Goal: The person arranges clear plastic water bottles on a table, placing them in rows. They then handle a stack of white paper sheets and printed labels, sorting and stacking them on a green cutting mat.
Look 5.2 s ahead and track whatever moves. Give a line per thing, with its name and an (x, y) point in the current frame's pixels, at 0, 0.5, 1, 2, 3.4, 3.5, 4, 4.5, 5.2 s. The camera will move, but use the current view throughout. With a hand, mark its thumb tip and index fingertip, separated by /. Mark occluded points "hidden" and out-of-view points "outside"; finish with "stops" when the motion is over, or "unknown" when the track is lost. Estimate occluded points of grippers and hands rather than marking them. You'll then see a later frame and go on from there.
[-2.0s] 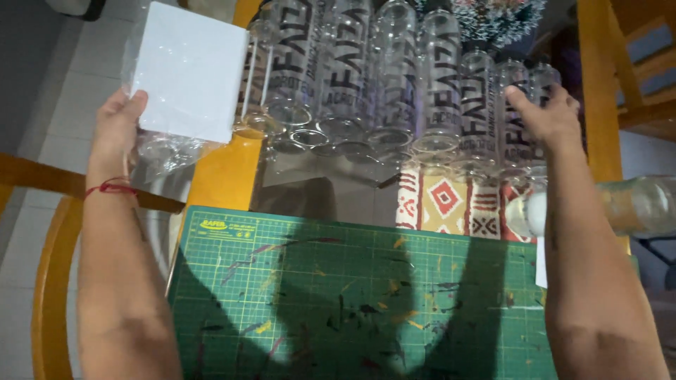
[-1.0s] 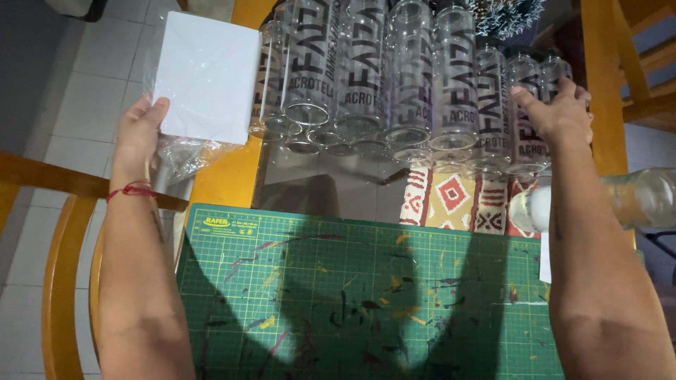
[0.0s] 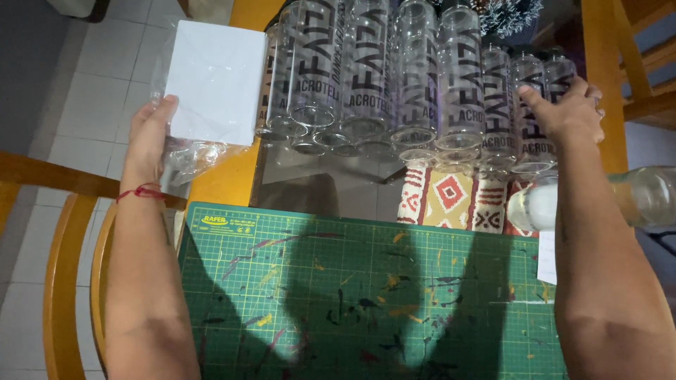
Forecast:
plastic-wrapped pack of white paper: (214, 82) (215, 84) (211, 85) (214, 83) hidden (194, 85) (222, 80) (232, 87) (237, 86)
left hand: (174, 97)/(177, 101) (170, 103)/(162, 106) (182, 122)/(161, 108) (174, 143)/(170, 121) unknown
right hand: (522, 86)/(576, 86) (526, 83)/(581, 80) (532, 67)/(593, 44) (271, 237)/(254, 234) (596, 126)/(547, 135) (595, 122)/(552, 122) (603, 119)/(570, 125) (610, 125)/(571, 124) (624, 135)/(585, 136)

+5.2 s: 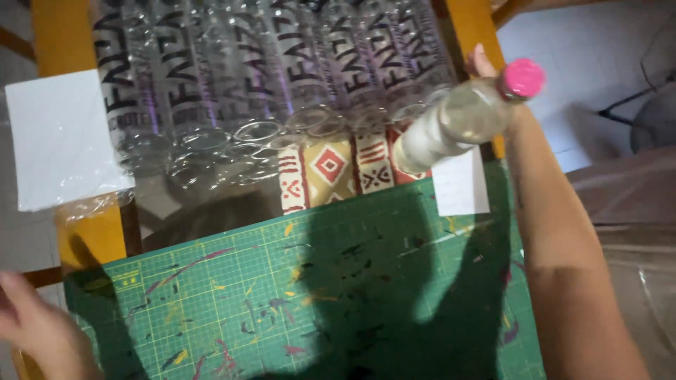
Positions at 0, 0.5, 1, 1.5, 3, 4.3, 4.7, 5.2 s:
bottle with pink cap: (465, 116) (465, 116) (465, 116) (461, 135) (522, 19) (538, 92) stops
white handwritten note: (461, 183) (461, 183) (461, 183) (461, 183) (461, 183) (461, 183) (481, 186) (517, 195)
stack of FAIZA Funcional labels: hidden (600, 295) (600, 295) (600, 295) (600, 295) (586, 285) (584, 283) (590, 284)
left hand: (8, 277)/(3, 275) outside (347, 340)/(314, 312) (356, 317)/(310, 289) (352, 314)/(307, 288) (432, 311)/(407, 279) (495, 264)/(484, 225) (513, 269)/(517, 238)
right hand: (479, 45)/(454, 57) (554, 221)/(537, 197) (541, 164)/(559, 112) (469, 96)/(478, 72) outside (528, 296)/(580, 259) (534, 293)/(582, 255) (540, 298)/(583, 259)

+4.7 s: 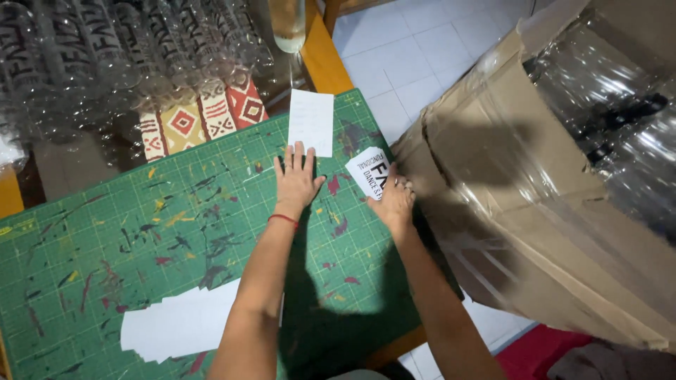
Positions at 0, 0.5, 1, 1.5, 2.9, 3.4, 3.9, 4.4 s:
white handwritten note: (311, 122) (347, 129) stops
stack of FAIZA Funcional labels: (374, 175) (373, 175) (375, 184) (375, 191) (348, 246) (352, 247) (350, 247) (352, 255)
left hand: (326, 180)/(313, 151) (341, 182)/(341, 158) (282, 321)/(271, 292) (305, 349)/(302, 324) (348, 248)/(346, 245) (351, 249)/(347, 246) (350, 246)/(352, 247) (350, 254)/(349, 254)
right hand: (367, 200)/(395, 163) (368, 202)/(396, 166) (384, 205)/(400, 188) (379, 219)/(385, 202) (379, 223)/(381, 207) (391, 215)/(385, 208) (364, 265)/(361, 250) (386, 226)/(382, 215)

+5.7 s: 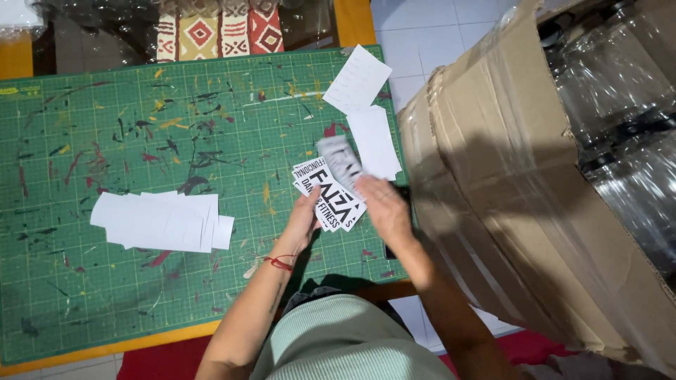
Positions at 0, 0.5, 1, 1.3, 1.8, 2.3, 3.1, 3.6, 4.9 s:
stack of FAIZA Funcional labels: (328, 195) (320, 206) (328, 193) (330, 200) (345, 215) stops
stack of FAIZA Ballet labels: (375, 141) (375, 141) (375, 141) (375, 141) (375, 141) (372, 142) (339, 172) (337, 179) (330, 178)
left hand: (321, 182)/(330, 187) (317, 198)/(318, 202) (314, 201)/(307, 193) (301, 217)/(289, 193) (304, 215)/(296, 194) (323, 204)/(322, 188) (333, 180)/(334, 175) (331, 185)/(332, 181) (325, 188)/(325, 181)
right hand: (364, 196)/(355, 186) (355, 202)/(350, 189) (349, 203)/(343, 187) (354, 208)/(347, 194) (368, 191)/(370, 168) (379, 174)/(375, 166) (376, 187)/(372, 163) (374, 181)/(378, 179) (376, 178)/(374, 173)

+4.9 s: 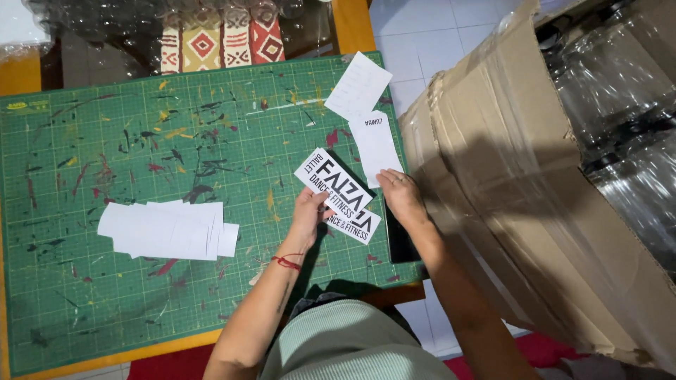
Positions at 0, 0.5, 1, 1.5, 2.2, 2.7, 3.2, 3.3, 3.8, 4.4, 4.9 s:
left hand: (329, 193)/(329, 187) (331, 193)/(331, 187) (331, 187)/(330, 181) (327, 189)/(327, 184) (334, 186)/(334, 180) (315, 190)/(315, 186) (321, 190)/(321, 186) (323, 190)/(323, 186) (325, 186)/(327, 182) (322, 189)/(323, 187) (323, 190)/(323, 187)
right hand: (380, 182)/(377, 177) (409, 167)/(408, 171) (382, 185)/(382, 175) (378, 185)/(375, 174) (379, 185)/(379, 176) (380, 190)/(377, 177) (397, 170)/(402, 175) (413, 165)/(413, 172) (374, 190)/(371, 192) (379, 184)/(376, 177) (388, 175)/(390, 177)

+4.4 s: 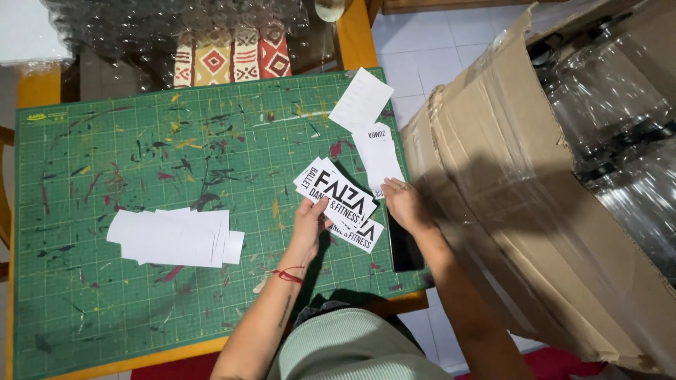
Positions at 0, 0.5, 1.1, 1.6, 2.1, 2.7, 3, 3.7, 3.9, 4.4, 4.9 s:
stack of FAIZA Ballet labels: (335, 193) (335, 196) (341, 192) (332, 192) (333, 195) (334, 195) (335, 198) (321, 207) (319, 209) (320, 204) (301, 194)
left hand: (328, 197)/(329, 196) (330, 198)/(330, 196) (332, 195)/(334, 191) (326, 195)/(327, 193) (325, 196)/(326, 193) (328, 197)/(330, 194) (327, 199)/(328, 196) (312, 206)/(312, 201) (309, 207)/(309, 201) (312, 204)/(313, 199) (293, 195)/(293, 192)
right hand: (383, 194)/(380, 187) (392, 185)/(395, 186) (376, 201)/(377, 196) (378, 201)/(375, 182) (374, 193)/(375, 189) (408, 177)/(404, 173) (395, 187)/(385, 181) (395, 191)/(389, 178) (383, 194)/(388, 172) (365, 174)/(379, 137) (364, 169)/(377, 135)

